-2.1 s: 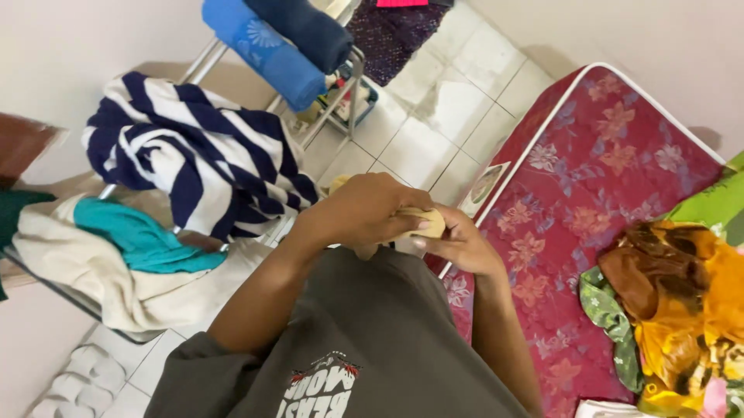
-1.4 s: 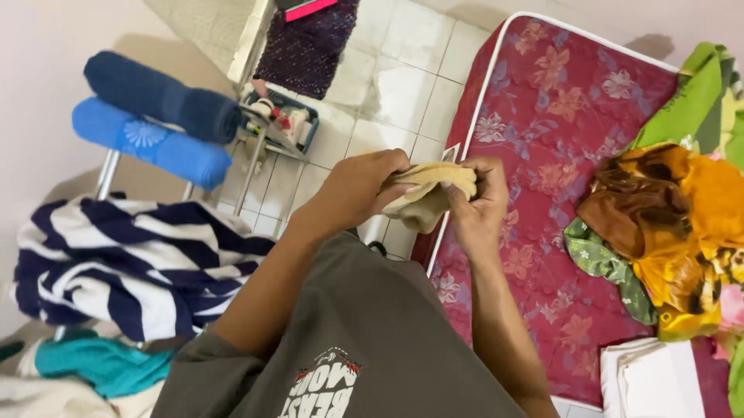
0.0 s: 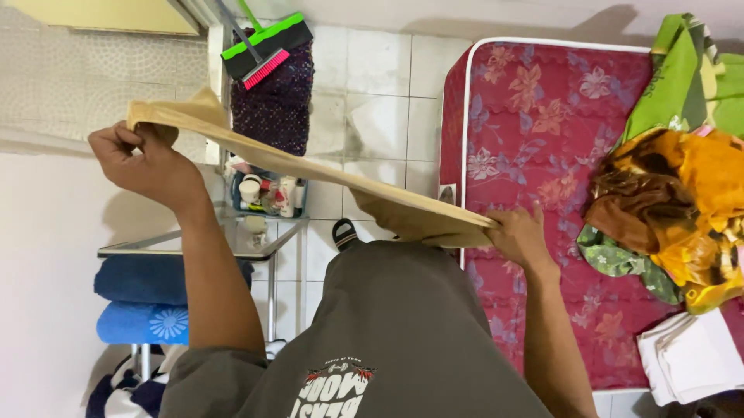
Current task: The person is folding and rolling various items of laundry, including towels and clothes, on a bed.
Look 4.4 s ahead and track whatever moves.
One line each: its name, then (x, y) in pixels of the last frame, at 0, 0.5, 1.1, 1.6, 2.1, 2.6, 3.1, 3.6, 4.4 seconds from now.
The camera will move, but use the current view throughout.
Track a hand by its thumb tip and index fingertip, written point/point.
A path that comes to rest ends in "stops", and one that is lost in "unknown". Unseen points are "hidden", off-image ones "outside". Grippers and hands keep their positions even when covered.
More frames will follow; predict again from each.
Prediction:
tan towel: (349, 182) (395, 207) (399, 177) (368, 179) (454, 184) (432, 215) (433, 198) (445, 224) (440, 176)
left hand: (142, 118)/(137, 135) (351, 132)/(353, 119) (360, 124)/(371, 121) (344, 129)/(350, 131) (366, 179)/(358, 180) (434, 206)/(434, 194) (415, 169)/(425, 175) (456, 200)/(454, 203) (451, 157)/(449, 153)
right hand: (486, 227)/(484, 221) (426, 254)/(414, 243) (431, 239)/(428, 228) (426, 211)/(422, 201) (560, 178)/(556, 169) (448, 202)/(444, 190) (465, 179)/(460, 177) (471, 194)/(461, 203) (453, 177)/(468, 177)

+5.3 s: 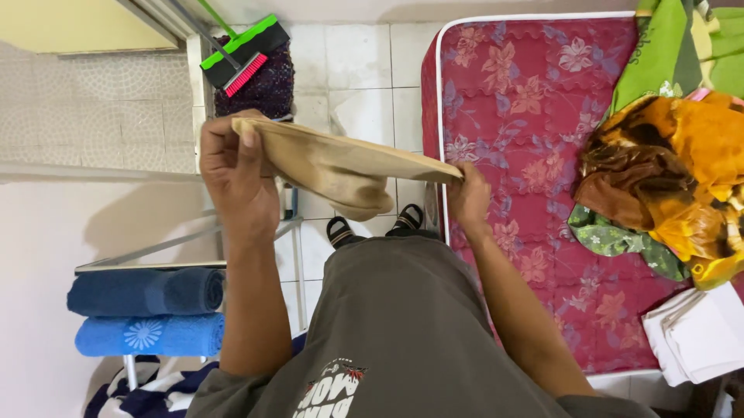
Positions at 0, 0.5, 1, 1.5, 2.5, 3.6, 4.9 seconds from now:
tan towel: (343, 166) (353, 149) (379, 157) (500, 180) (563, 123) (530, 141) (551, 110)
left hand: (249, 131)/(248, 129) (207, 135)/(209, 141) (216, 122)/(221, 133) (386, 57)/(383, 67) (465, 78)/(477, 80) (466, 195)/(462, 182) (523, 81)/(525, 75)
right hand: (456, 174)/(456, 168) (506, 151)/(502, 144) (540, 168)/(527, 168) (709, 202)/(683, 201) (568, 231)/(567, 225) (576, 200)/(577, 198) (581, 67)/(580, 67)

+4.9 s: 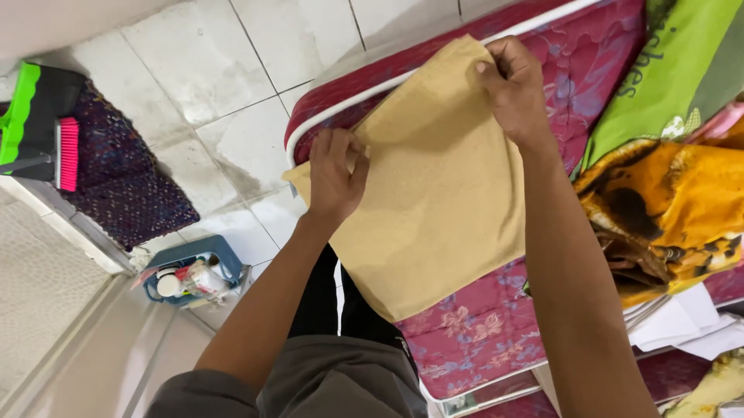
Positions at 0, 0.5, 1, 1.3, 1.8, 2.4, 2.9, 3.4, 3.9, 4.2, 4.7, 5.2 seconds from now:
tan towel: (424, 183) (416, 183) (427, 188) (432, 207) (386, 217) (396, 206) (395, 288) outside hidden (438, 318) (360, 244) (353, 261)
left hand: (358, 153)/(355, 147) (364, 160)/(358, 156) (348, 168)/(334, 137) (364, 222)/(347, 196) (312, 281)/(316, 277) (360, 304)/(354, 305) (269, 411)/(275, 408) unknown
right hand: (478, 65)/(476, 63) (481, 51)/(481, 60) (500, 100)/(528, 85) (519, 227)/(537, 222) (531, 240)/(542, 234) (535, 235)/(545, 225) (570, 316)/(563, 317) outside outside (536, 352)/(530, 351) (447, 335)/(440, 327) (425, 339)/(423, 339)

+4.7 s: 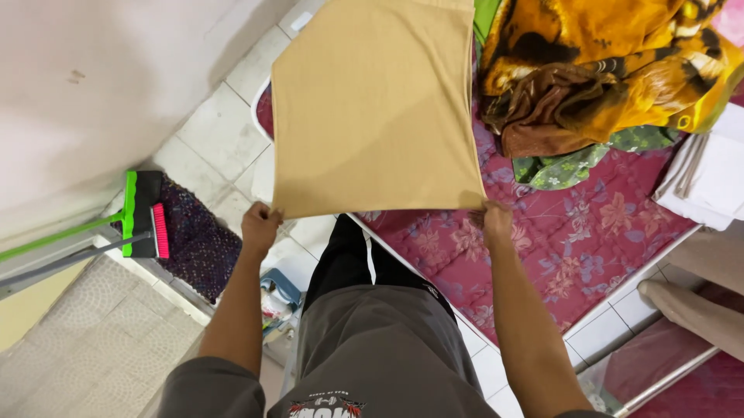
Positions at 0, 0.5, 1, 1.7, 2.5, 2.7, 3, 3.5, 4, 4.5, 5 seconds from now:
tan towel: (374, 114) (391, 165) (396, 135) (399, 92) (408, 82) (411, 79) (404, 76) (404, 76) (409, 78) (380, 78) (386, 73)
left hand: (278, 210)/(273, 218) (300, 262)/(288, 257) (304, 191)/(302, 180) (305, 64)/(307, 73) (386, 63)/(385, 54) (383, 56)/(384, 52) (390, 55)/(386, 36) (407, 128)/(404, 105) (413, 113)/(408, 97) (391, 79)/(396, 88) (429, 73)/(426, 60)
right hand: (484, 201)/(478, 201) (491, 250)/(490, 251) (498, 188)/(493, 181) (494, 70)/(495, 73) (450, 65)/(452, 61) (452, 56)/(455, 54) (452, 50)/(461, 30) (474, 85)/(496, 62) (487, 73)/(489, 64) (407, 77)/(406, 71) (447, 77)/(452, 74)

